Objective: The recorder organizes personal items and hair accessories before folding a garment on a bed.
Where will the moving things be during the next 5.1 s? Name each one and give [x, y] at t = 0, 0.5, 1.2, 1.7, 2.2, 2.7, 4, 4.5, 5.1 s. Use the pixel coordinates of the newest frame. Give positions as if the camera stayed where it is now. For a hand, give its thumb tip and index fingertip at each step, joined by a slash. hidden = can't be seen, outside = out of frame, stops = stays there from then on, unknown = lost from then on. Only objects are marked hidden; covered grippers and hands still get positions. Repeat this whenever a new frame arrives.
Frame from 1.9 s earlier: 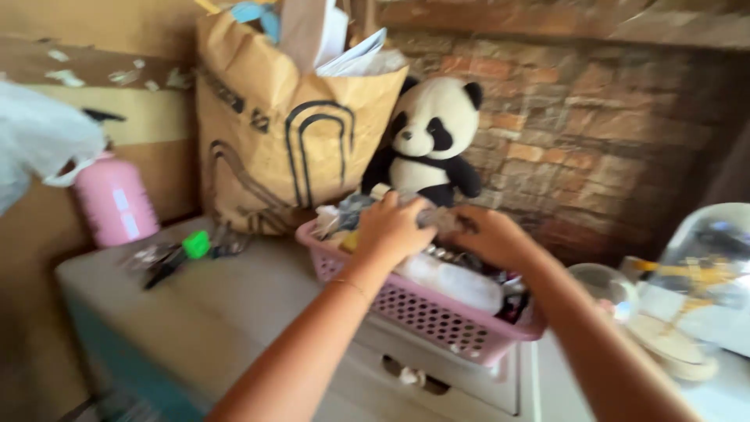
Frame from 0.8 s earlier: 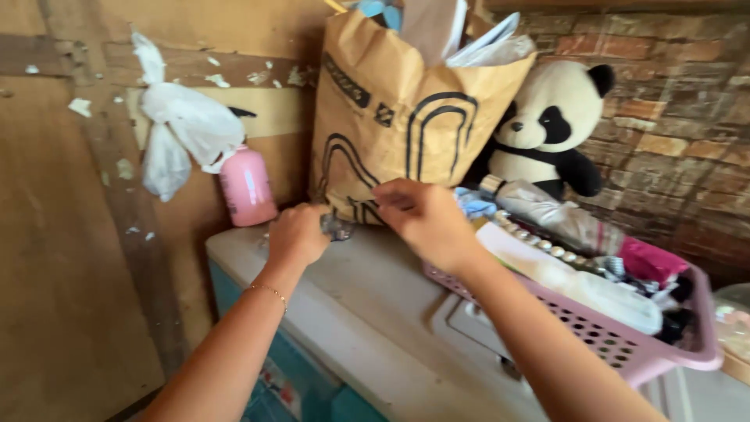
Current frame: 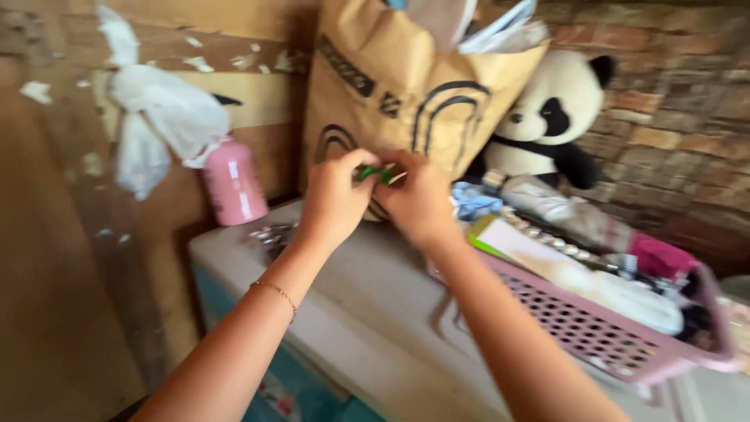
green hair clip: [375, 173] [607, 237] [603, 253] [603, 253] hidden hidden hidden hidden hidden
left hand: [377, 173]/[378, 160] [578, 246]/[567, 219] [540, 207]/[534, 200] [371, 240]/[372, 230] unknown
right hand: [382, 185]/[382, 158] [589, 233]/[583, 218] [545, 205]/[540, 199] [464, 223]/[433, 205] outside unknown

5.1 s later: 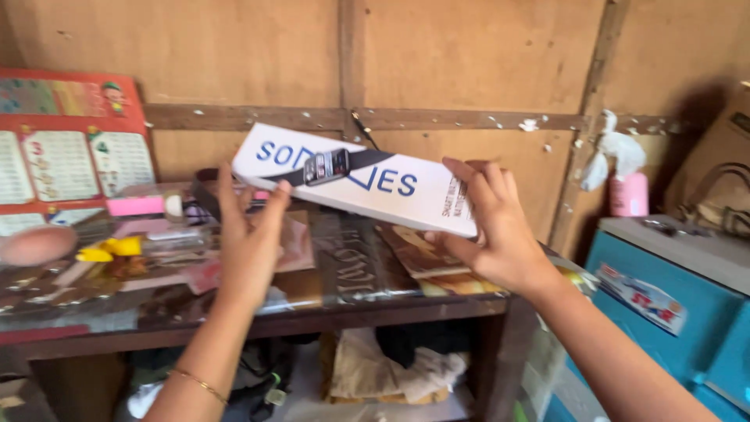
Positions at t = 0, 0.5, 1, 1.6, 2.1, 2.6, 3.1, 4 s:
white and orange smartwatch box: [352, 178] [504, 132] outside outside outside outside outside outside
left hand: [280, 189]/[226, 166] [437, 137]/[385, 99] [731, 82]/[672, 57] outside outside outside outside outside
right hand: [435, 237]/[447, 163] [590, 206]/[620, 127] outside outside outside outside outside outside

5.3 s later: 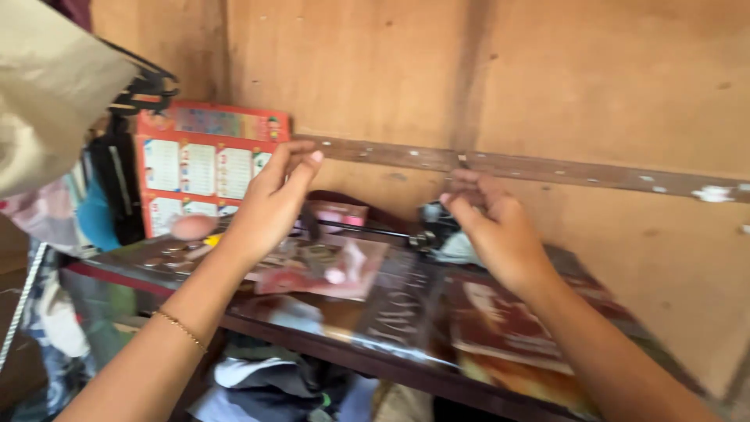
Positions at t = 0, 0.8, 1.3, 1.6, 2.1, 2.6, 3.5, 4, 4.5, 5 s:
clear spray bottle with yellow trigger: [214, 240] [260, 278] [256, 243] [288, 267] [301, 299] [299, 281] [214, 261] [222, 279] [197, 265] [262, 247]
small clear glass bottle: [314, 258] [310, 289] [356, 272] [351, 268] [350, 278] [335, 263] [254, 273] [247, 253] hidden hidden
flat pink plastic packet: [287, 281] [287, 281] [285, 320] [267, 312] [299, 316] [270, 305] [210, 289] [212, 298] [189, 286] [165, 273]
pink and white wrapped lollipop: [336, 275] [336, 275] [359, 289] [359, 288] [358, 303] [350, 291] [270, 285] hidden hidden hidden
left hand: [313, 159]/[312, 149] [255, 293]/[267, 252] [246, 263]/[245, 238] [276, 288]/[287, 267] [285, 328]/[291, 288] [278, 307]/[287, 265] [198, 283]/[205, 250] [189, 294]/[218, 268] [178, 281]/[191, 252] [254, 263]/[275, 251]
right hand: [450, 201]/[455, 180] [317, 306]/[339, 290] [349, 250]/[363, 270] [346, 246]/[348, 278] [347, 255]/[337, 280] [321, 268]/[323, 274] [244, 266]/[245, 272] [251, 254]/[247, 264] [214, 296]/[214, 278] [295, 240]/[293, 245]

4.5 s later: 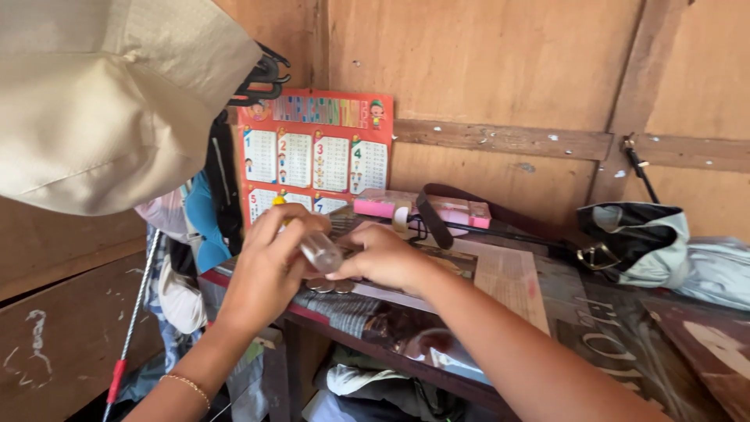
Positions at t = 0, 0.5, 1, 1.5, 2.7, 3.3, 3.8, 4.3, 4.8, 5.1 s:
clear spray bottle with yellow trigger: [312, 240] [382, 223] [397, 201] [414, 172] [444, 204] stops
grey and black folding umbrella: [656, 249] [656, 249] [656, 249] [656, 249] [733, 189] outside outside outside outside outside
dark brown belt: [475, 202] [475, 202] [475, 202] [475, 202] [475, 202] [575, 149] [637, 116] [634, 125] [650, 232] [658, 234]
flat pink plastic packet: [320, 268] [294, 252] [294, 252] [294, 252] [294, 252] [294, 252] hidden hidden hidden hidden
left hand: [304, 260]/[319, 229] [389, 244]/[414, 230] [401, 254]/[424, 241] [452, 214]/[486, 191] [512, 203]/[501, 163] [636, 222]/[597, 166] [608, 147]/[601, 154] [620, 150]/[618, 150] [610, 221]/[636, 204] [638, 110]/[648, 111]
right hand: [335, 276]/[331, 255] [417, 215]/[412, 221] [424, 245]/[413, 222] [578, 175]/[583, 165] [723, 218]/outside outside outside outside outside outside

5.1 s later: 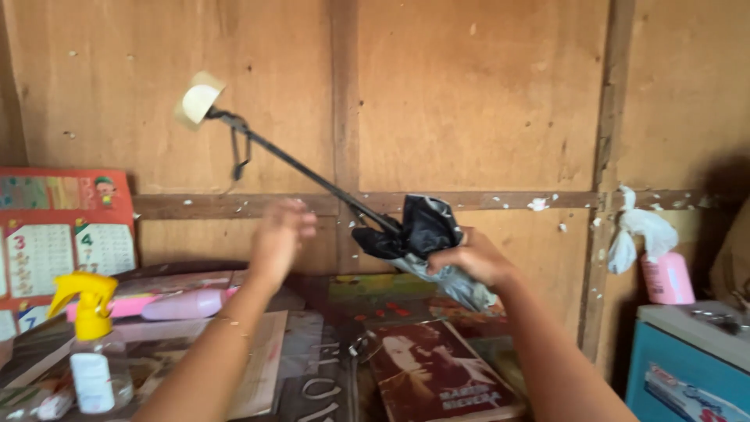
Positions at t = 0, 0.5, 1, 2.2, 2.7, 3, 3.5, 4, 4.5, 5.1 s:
grey and black folding umbrella: [422, 240] [534, 227] outside outside outside outside outside outside outside outside
left hand: [289, 218]/[299, 217] [288, 43]/[304, 56] outside outside outside outside outside outside outside outside/[735, 277]
right hand: [434, 270]/[433, 256] [542, 268]/[539, 245] outside outside outside outside outside outside outside outside

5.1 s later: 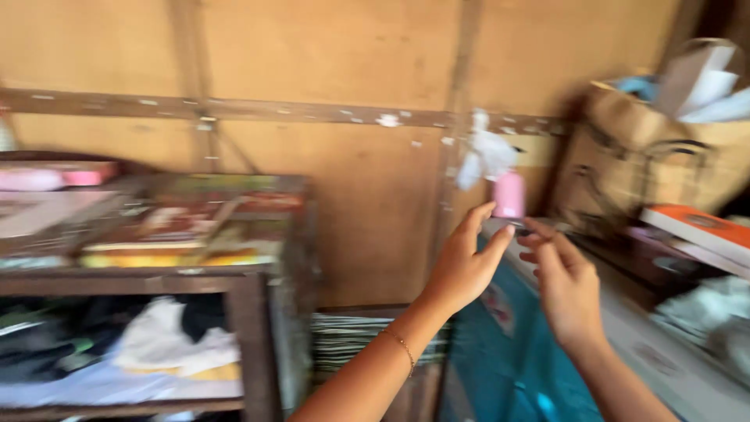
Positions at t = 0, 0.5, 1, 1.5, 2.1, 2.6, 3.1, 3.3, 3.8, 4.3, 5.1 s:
left hand: [509, 231]/[491, 203] [236, 176]/[230, 159] outside outside outside unknown
right hand: [543, 241]/[530, 225] [330, 163]/[317, 155] [35, 139]/[38, 128] outside outside unknown

